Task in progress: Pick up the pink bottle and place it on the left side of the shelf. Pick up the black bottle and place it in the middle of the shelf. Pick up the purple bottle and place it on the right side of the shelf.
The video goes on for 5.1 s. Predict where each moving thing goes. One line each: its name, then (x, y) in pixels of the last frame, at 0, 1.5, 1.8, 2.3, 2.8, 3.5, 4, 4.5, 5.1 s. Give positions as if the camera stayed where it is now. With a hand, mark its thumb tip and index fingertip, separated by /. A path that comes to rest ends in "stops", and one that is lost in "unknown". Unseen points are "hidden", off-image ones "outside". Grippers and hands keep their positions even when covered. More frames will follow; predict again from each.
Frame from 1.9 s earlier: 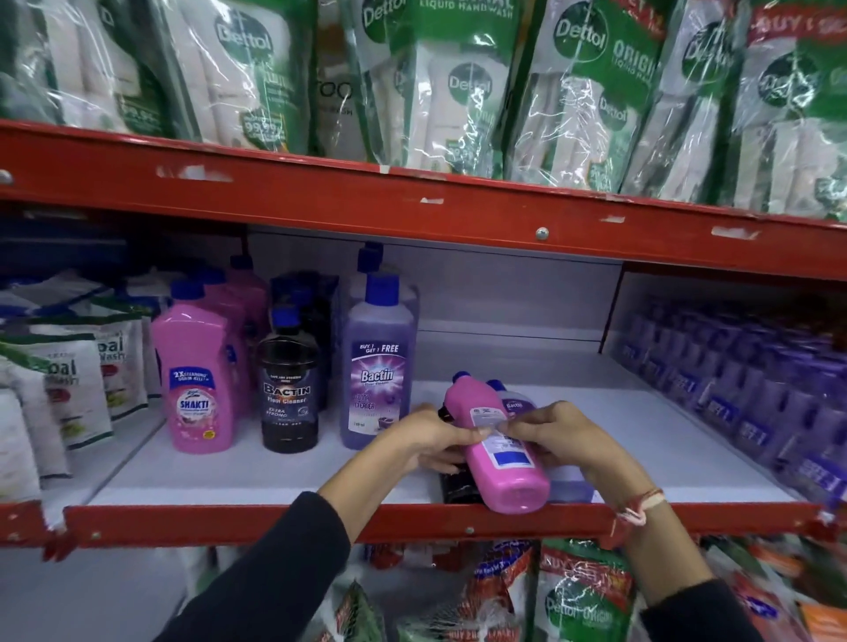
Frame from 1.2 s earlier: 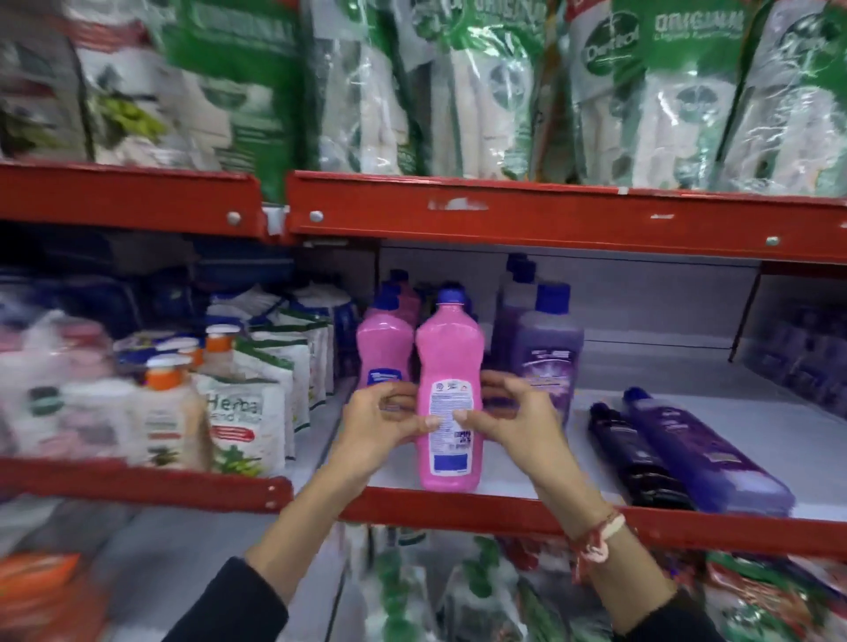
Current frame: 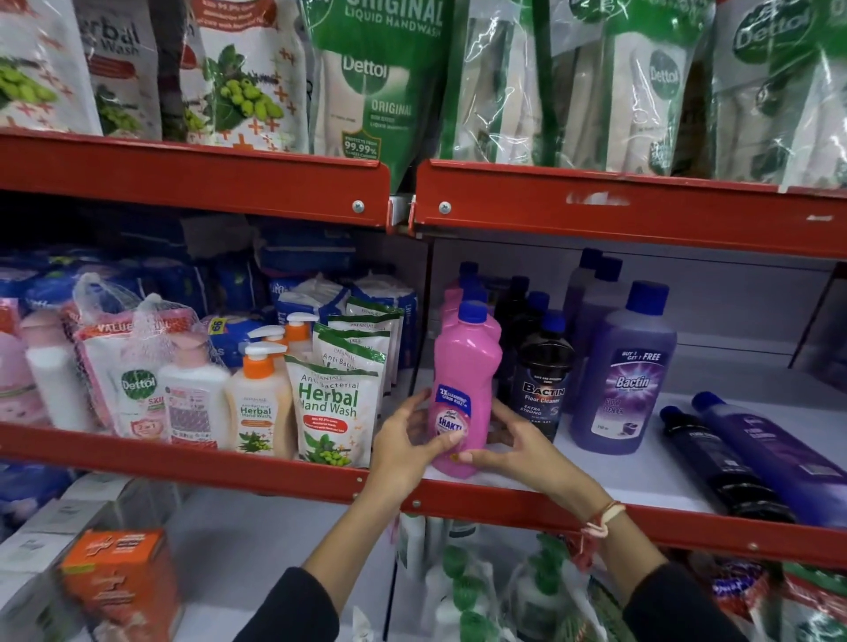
black Bactin bottle: (721, 466) (728, 466) (737, 433) (586, 415) (576, 414) (548, 410) (557, 411) stops
purple Bactin bottle: (783, 461) (783, 461) (783, 461) (783, 461) (783, 461) (783, 461) (783, 461) (782, 464) (734, 403)
left hand: (464, 437)/(429, 393) (732, 452)/(699, 455) (739, 445)/(701, 397) (582, 442)/(556, 388) (565, 427)/(553, 406) (538, 456)/(521, 401) (676, 451)/(688, 423) (839, 483)/(785, 472) (742, 467)/(715, 399)
right hand: (458, 460)/(463, 404) (744, 465)/(727, 449) (732, 462)/(738, 431) (588, 451)/(592, 395) (555, 477)/(565, 419) (567, 458)/(565, 409) (728, 444)/(720, 416) (815, 457)/(822, 484) (779, 456)/(785, 408)

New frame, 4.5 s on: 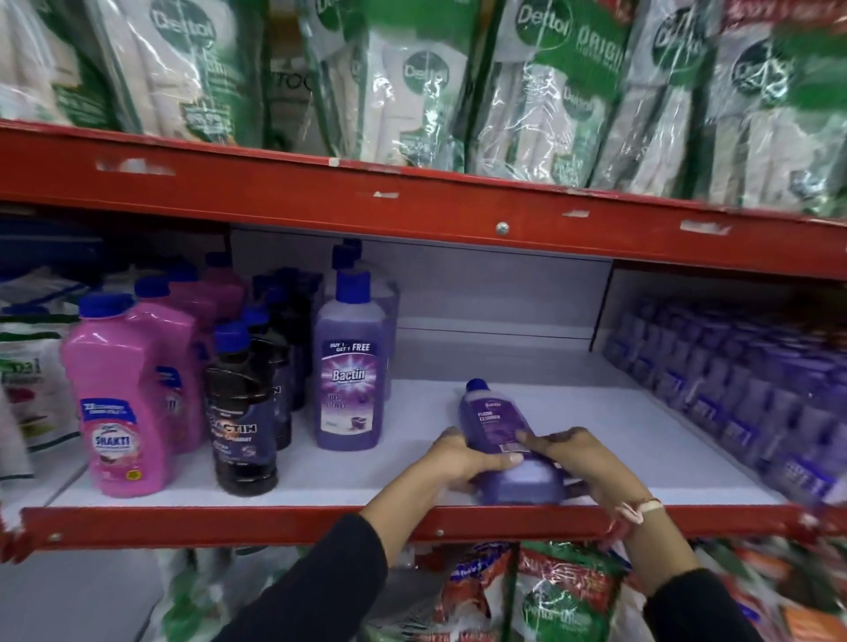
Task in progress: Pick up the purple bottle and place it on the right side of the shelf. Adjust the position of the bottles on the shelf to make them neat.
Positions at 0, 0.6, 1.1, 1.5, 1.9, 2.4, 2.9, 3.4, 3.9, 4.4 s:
pink Shakti bottle: (116, 397) (116, 397) (116, 397) (116, 397) (116, 397) (116, 397) (116, 397) (109, 399) (82, 414) (79, 411)
purple Bactin bottle: (506, 443) (434, 389) (369, 400) (360, 400) (359, 398) (357, 396) (356, 396) (346, 397) stops
left hand: (521, 458)/(496, 452) (416, 454)/(394, 386) (350, 469)/(321, 399) (315, 433)/(324, 444) (331, 463)/(325, 446) (344, 467)/(308, 414) (289, 487)/(291, 447) outside/(63, 375) outside/(47, 403) (81, 490)/(137, 461)
right hand: (516, 435)/(527, 459) (447, 439)/(468, 390) (380, 458)/(406, 415) (359, 468)/(381, 418) (331, 454)/(352, 411) (341, 467)/(365, 412) (345, 460)/(386, 400) (90, 422)/(146, 379) (79, 439)/(111, 404) (227, 445)/(259, 412)

